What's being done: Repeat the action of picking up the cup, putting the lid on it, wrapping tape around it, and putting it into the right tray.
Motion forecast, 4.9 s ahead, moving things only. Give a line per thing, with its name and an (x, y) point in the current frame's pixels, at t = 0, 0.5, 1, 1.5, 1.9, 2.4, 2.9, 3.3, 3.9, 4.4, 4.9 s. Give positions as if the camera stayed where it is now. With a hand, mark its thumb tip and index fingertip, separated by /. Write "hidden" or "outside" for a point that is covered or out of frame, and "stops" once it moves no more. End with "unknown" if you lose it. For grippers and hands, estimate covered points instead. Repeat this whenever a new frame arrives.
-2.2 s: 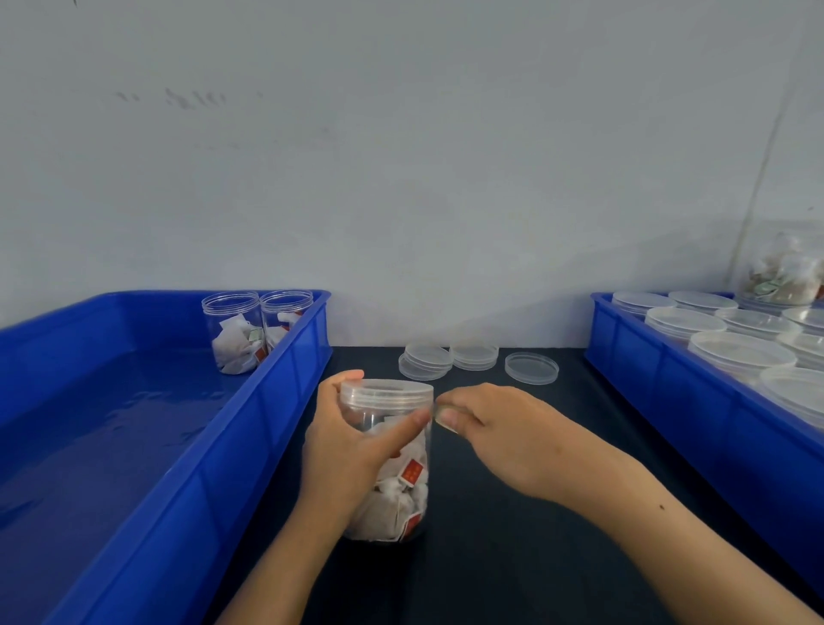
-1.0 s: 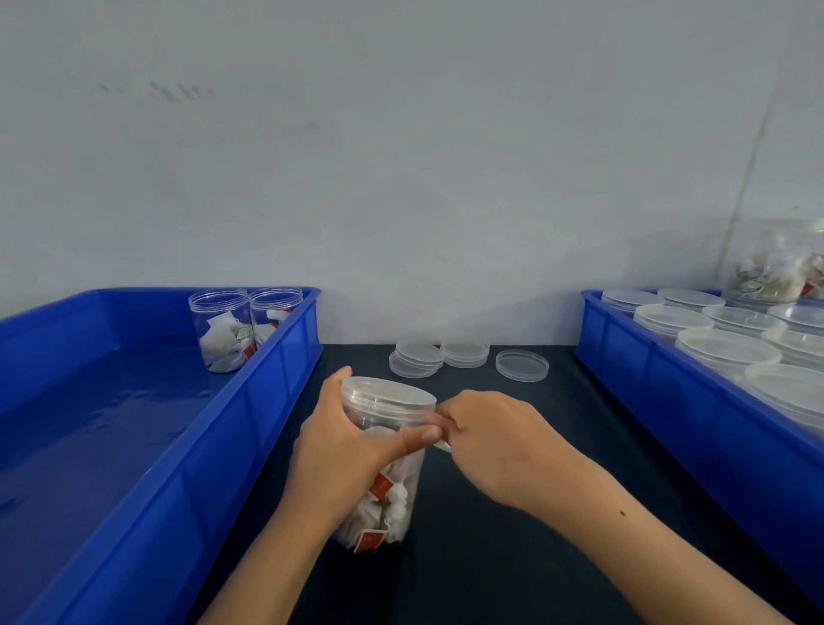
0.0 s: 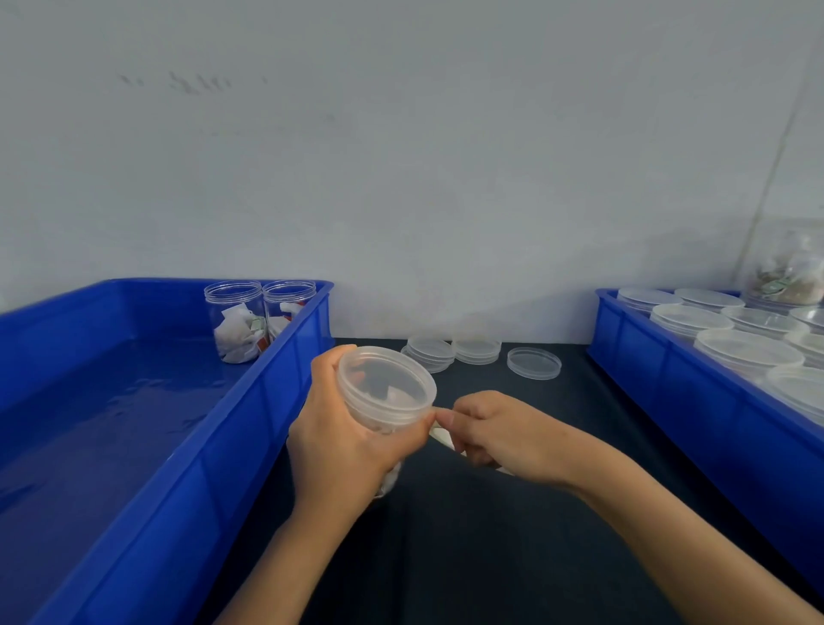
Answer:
clear lidded jar of tea bags: (381, 415) (387, 399) (387, 403) (393, 397) (401, 397) (404, 393) (485, 415) (439, 387) (413, 395) (430, 419) (516, 418)
roll of clear tape: (451, 442) (487, 442) (455, 411) (456, 408) (460, 404) (464, 399) (558, 343) (504, 352) (486, 424) (480, 438) (480, 438)
left hand: (442, 422)/(369, 353) (447, 432)/(381, 343) (453, 435)/(379, 349) (449, 430)/(377, 345) (453, 435)/(384, 339) (458, 426)/(387, 336) (561, 480)/(481, 341) (502, 427)/(420, 329) (483, 416)/(393, 330) (479, 389)/(404, 335) (599, 361)/(492, 316)
right hand: (426, 409)/(457, 449) (432, 429)/(462, 435) (435, 417)/(463, 439) (437, 414)/(458, 431) (444, 410)/(465, 429) (449, 404)/(469, 423) (552, 326)/(571, 363) (477, 342)/(499, 386) (437, 438)/(446, 438) (443, 356)/(427, 312) (558, 324)/(523, 275)

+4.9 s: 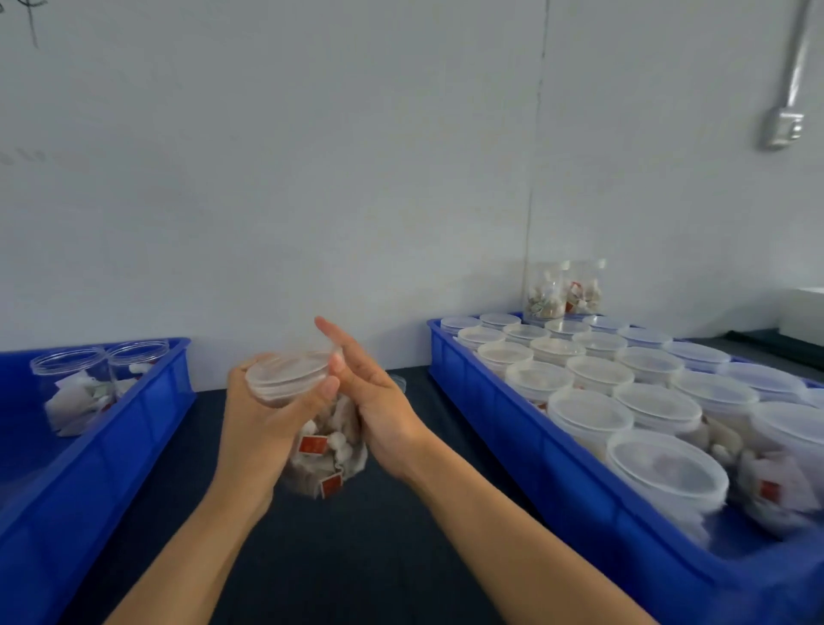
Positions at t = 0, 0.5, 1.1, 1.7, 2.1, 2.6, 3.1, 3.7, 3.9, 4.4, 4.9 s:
clear lidded jar of tea bags: (310, 427) (624, 352) (779, 441) (742, 472) hidden hidden hidden hidden hidden hidden hidden
clear jar of tea bags: (138, 366) (138, 366) (138, 366) (138, 366) (138, 366) (138, 366) (126, 373) (130, 379) (120, 325) (218, 347) (242, 441)
left hand: (348, 378)/(301, 355) (642, 321)/(558, 267) (803, 457)/(714, 371) (748, 489)/(691, 431) (521, 373)/(510, 360) (174, 369)/(178, 364) (92, 377)/(102, 347) (123, 362)/(114, 364) (110, 314)/(100, 312) (232, 329)/(182, 290) (275, 475)/(210, 433)
right hand: (324, 357)/(316, 325) (642, 277)/(609, 215) (781, 431)/(786, 345) (716, 488)/(710, 399) (535, 400)/(517, 351) (231, 368)/(221, 347) (139, 369)/(143, 364) (155, 359)/(150, 342) (145, 322)/(137, 298) (251, 311)/(235, 303) (267, 408)/(254, 414)

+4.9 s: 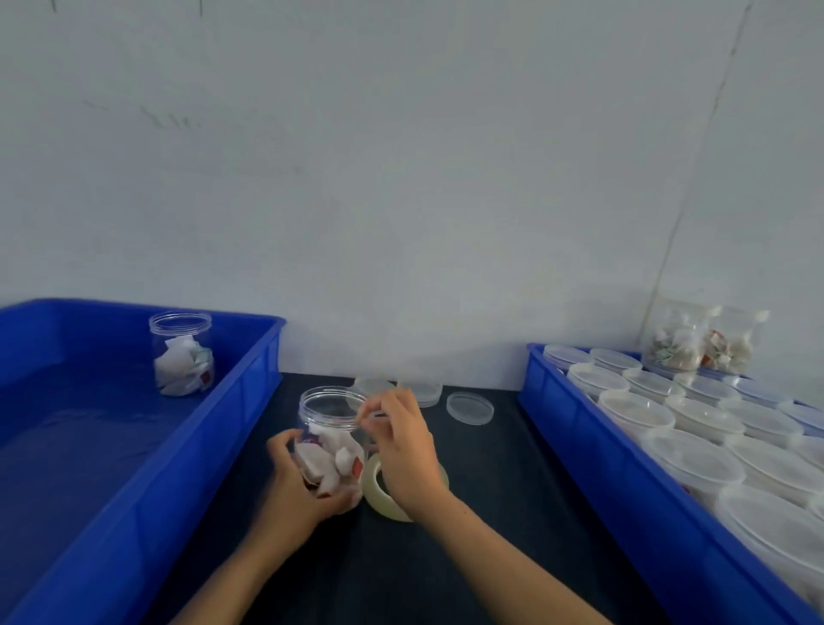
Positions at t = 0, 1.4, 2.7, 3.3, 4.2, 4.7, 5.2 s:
roll of clear tape: (393, 487) (393, 487) (393, 487) (398, 486) (407, 485) (426, 468) (426, 475)
clear jar of tea bags: (332, 447) (350, 447) (377, 502) (394, 492) (341, 468) (347, 471) (350, 463)
clear round plastic lid: (470, 408) (438, 440) (434, 471) (450, 454) (343, 415) stops
left hand: (360, 493)/(302, 431) (370, 510)/(319, 445) (358, 470)/(392, 482) (389, 499)/(378, 450) (375, 501)/(317, 444) (372, 502)/(328, 446) (376, 469)/(353, 432)
right hand: (365, 421)/(354, 427) (412, 466)/(464, 393) (431, 462)/(415, 417) (450, 453)/(430, 407) (414, 493)/(407, 447) (421, 481)/(425, 493) (419, 484)/(409, 515)

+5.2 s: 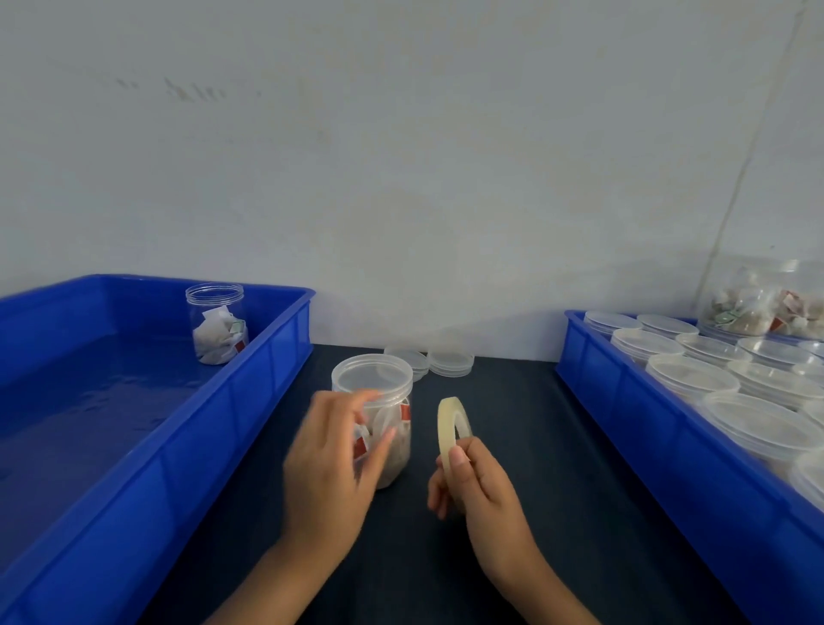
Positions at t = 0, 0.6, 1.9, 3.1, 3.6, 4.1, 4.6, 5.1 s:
roll of clear tape: (456, 438) (435, 454) (451, 484) (450, 476) (442, 473) (436, 449) (517, 431) (517, 422)
clear jar of tea bags: (376, 424) (376, 424) (376, 424) (376, 424) (376, 424) (376, 424) (394, 443) (418, 465)
clear round plastic lid: (372, 378) (372, 378) (372, 378) (372, 378) (372, 378) (372, 378) (397, 388) (427, 403)
left hand: (402, 427)/(378, 390) (420, 460)/(421, 405) (408, 458)/(411, 467) (407, 460)/(412, 460) (400, 449)/(409, 457) (419, 437)/(411, 425) (420, 449)/(372, 367) (458, 467)/(399, 362)
right hand: (448, 444)/(438, 476) (409, 484)/(417, 489) (399, 514)/(407, 502) (402, 515)/(427, 512) (406, 500)/(427, 503) (428, 454)/(419, 473) (455, 421)/(455, 443) (451, 420)/(452, 444)

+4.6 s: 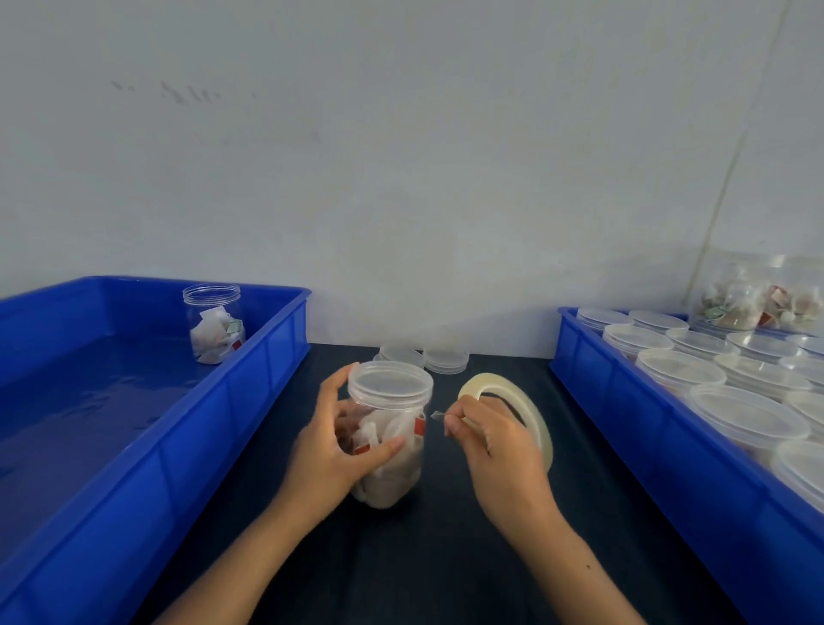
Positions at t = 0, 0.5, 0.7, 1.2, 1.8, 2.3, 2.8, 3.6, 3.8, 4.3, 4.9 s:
roll of clear tape: (507, 423) (506, 413) (513, 417) (513, 418) (507, 419) (465, 476) (481, 418) (465, 434) (457, 436) (479, 420) (456, 421)
clear jar of tea bags: (388, 436) (409, 455) (411, 456) (408, 459) (406, 462) (377, 450) (384, 466) (407, 459) (393, 460) (390, 470) (397, 462)
clear round plastic lid: (390, 383) (419, 396) (420, 396) (418, 397) (410, 399) (386, 391) (396, 403) (416, 401) (400, 402) (401, 409) (409, 401)
left hand: (413, 442)/(366, 362) (448, 457)/(392, 357) (450, 455)/(391, 358) (452, 446)/(396, 365) (447, 436)/(398, 380) (421, 429)/(367, 371) (424, 442)/(385, 381) (415, 404)/(388, 359) (451, 441)/(390, 380) (432, 440)/(393, 390) (393, 404)/(395, 388)
right hand: (447, 414)/(447, 435) (443, 412)/(443, 435) (443, 409)/(447, 436) (442, 411)/(444, 426) (440, 417)/(440, 431) (447, 410)/(457, 410) (455, 419)/(450, 396) (444, 425)/(437, 376) (434, 428)/(422, 372) (454, 425)/(436, 387) (447, 420)/(438, 378)

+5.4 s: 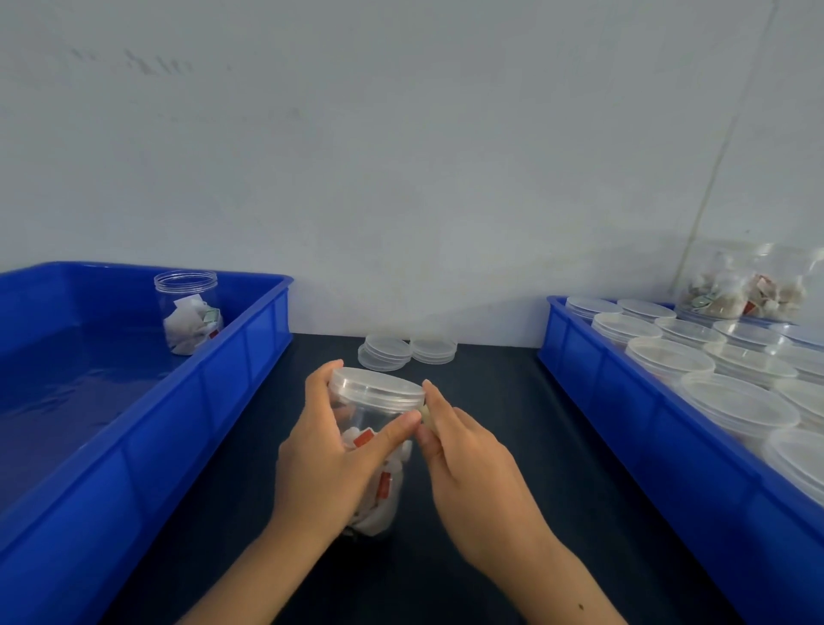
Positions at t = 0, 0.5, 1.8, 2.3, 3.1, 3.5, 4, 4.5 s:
roll of clear tape: (426, 415) hidden (441, 422) (435, 426) (426, 433) (448, 426) (446, 416) (445, 424)
left hand: (415, 425)/(355, 359) (414, 426)/(359, 377) (395, 437)/(348, 369) (396, 443)/(353, 371) (409, 432)/(350, 371) (399, 434)/(353, 372) (399, 452)/(365, 379) (403, 426)/(379, 377)
right hand: (415, 413)/(421, 358) (421, 406)/(428, 464) (432, 426)/(478, 460) (426, 417)/(451, 454) (407, 435)/(436, 471) (424, 424)/(457, 455) (434, 426)/(454, 448) (428, 427)/(460, 455)

